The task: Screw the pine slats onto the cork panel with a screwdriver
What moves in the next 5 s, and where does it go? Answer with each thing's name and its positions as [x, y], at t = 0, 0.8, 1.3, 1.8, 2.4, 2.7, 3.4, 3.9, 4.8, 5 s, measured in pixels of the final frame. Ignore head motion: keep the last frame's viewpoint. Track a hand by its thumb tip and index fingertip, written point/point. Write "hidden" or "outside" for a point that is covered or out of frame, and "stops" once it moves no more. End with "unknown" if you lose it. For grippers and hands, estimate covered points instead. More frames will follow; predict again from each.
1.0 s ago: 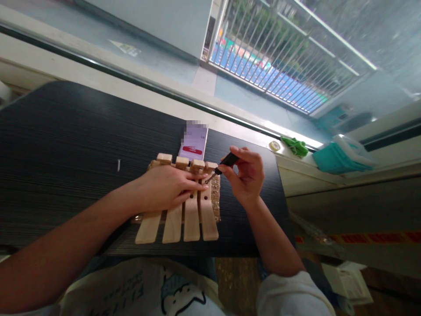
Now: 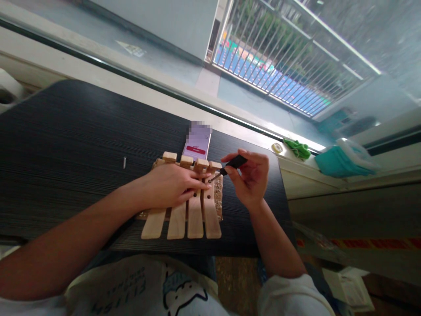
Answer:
right hand: [227, 169]/[238, 153] [233, 170]/[234, 150] [228, 171]/[239, 151] [226, 171]/[239, 153] [236, 169]/[240, 153] [236, 169]/[239, 154] [232, 172]/[240, 158] [228, 172]/[242, 157] [240, 167]/[242, 155] [236, 169]/[239, 155]

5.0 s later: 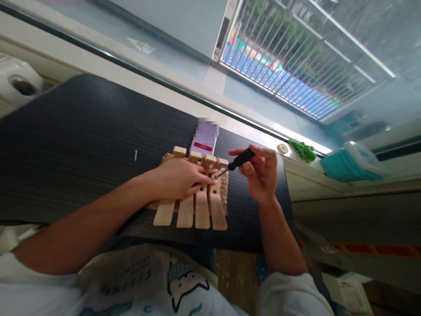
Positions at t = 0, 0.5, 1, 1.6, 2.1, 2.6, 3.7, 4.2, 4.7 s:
right hand: [244, 165]/[248, 151] [241, 164]/[243, 145] [238, 165]/[245, 148] [236, 165]/[244, 149] [235, 163]/[248, 149] [235, 165]/[249, 151] [246, 163]/[247, 149] [243, 164]/[247, 151] [242, 162]/[250, 150]

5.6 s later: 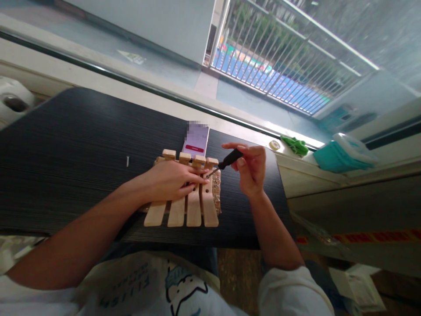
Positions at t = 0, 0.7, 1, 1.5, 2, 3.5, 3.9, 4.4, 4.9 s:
right hand: [237, 160]/[238, 152] [230, 161]/[231, 150] [228, 161]/[230, 150] [226, 161]/[232, 149] [224, 162]/[232, 149] [227, 160]/[236, 146] [226, 161]/[237, 148] stops

